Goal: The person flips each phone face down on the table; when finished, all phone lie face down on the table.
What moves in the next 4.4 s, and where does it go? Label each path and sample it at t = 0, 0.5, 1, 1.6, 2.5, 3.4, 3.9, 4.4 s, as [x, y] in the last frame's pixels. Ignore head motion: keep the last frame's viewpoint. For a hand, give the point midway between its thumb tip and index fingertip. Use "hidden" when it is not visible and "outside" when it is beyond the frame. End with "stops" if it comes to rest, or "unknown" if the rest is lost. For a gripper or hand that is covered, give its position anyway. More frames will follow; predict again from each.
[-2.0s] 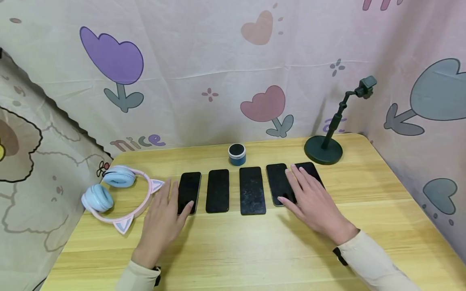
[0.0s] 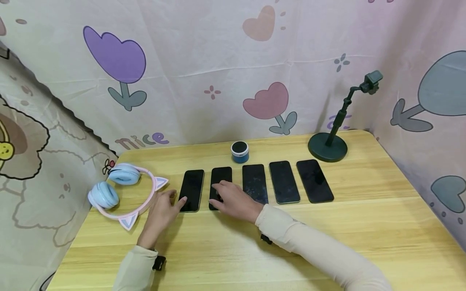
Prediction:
left hand: [174, 196] [177, 195] [178, 195] [178, 196] [176, 194] [169, 189] [173, 185] [176, 184]
right hand: [205, 195] [196, 194] [193, 197] [192, 197] [191, 196] [187, 195] [184, 188] [184, 185]

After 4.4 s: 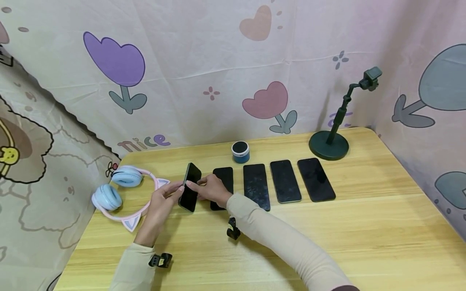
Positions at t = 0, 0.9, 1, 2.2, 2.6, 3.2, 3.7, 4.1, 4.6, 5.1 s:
left hand: [177, 185] [185, 185] [185, 186] [184, 192] [183, 194] [182, 191] [194, 190] [201, 191] [206, 193] [209, 194]
right hand: [185, 185] [185, 183] [186, 183] [195, 192] [195, 198] [197, 193] [210, 187] [222, 185] [227, 192] [226, 193]

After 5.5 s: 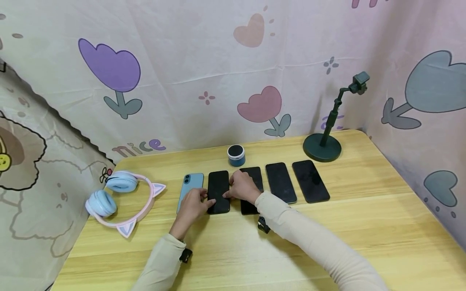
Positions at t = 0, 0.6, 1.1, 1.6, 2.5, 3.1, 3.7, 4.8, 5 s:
left hand: [205, 198] [204, 196] [201, 193] [197, 192] [200, 187] [202, 186] [206, 187] [213, 189] [215, 191]
right hand: [221, 194] [220, 194] [217, 194] [214, 192] [211, 186] [208, 186] [206, 185] [209, 186] [212, 187]

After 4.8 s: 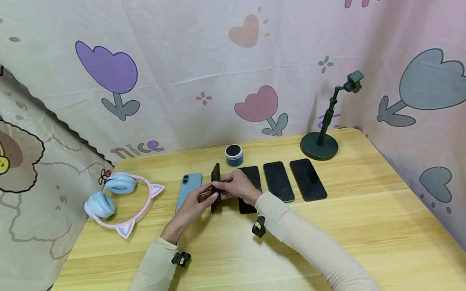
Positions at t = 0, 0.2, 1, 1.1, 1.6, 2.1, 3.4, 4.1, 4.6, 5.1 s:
left hand: [211, 189] [213, 191] [207, 191] [207, 191] [206, 191] [213, 190] [235, 201] [237, 197] [236, 196] [233, 192]
right hand: [207, 185] [210, 186] [219, 197] [220, 198] [218, 196] [229, 186] [253, 186] [251, 191] [252, 193] [247, 194]

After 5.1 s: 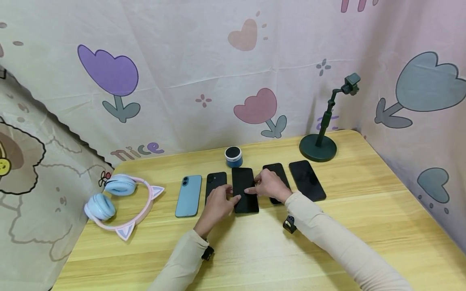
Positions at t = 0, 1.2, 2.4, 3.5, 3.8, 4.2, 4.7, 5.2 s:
left hand: [232, 194] [228, 186] [236, 186] [235, 192] [234, 191] [235, 190] [237, 188] [249, 189]
right hand: [247, 195] [235, 185] [232, 181] [244, 189] [245, 189] [246, 190] [250, 186] [261, 181]

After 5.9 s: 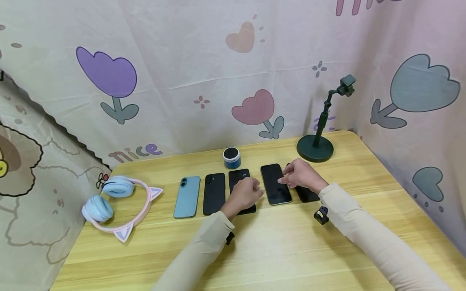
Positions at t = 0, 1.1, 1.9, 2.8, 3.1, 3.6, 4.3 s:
left hand: [258, 194] [265, 195] [263, 189] [257, 188] [256, 187] [256, 186] [259, 183]
right hand: [277, 178] [278, 187] [277, 188] [268, 183] [267, 182] [265, 183] [264, 181]

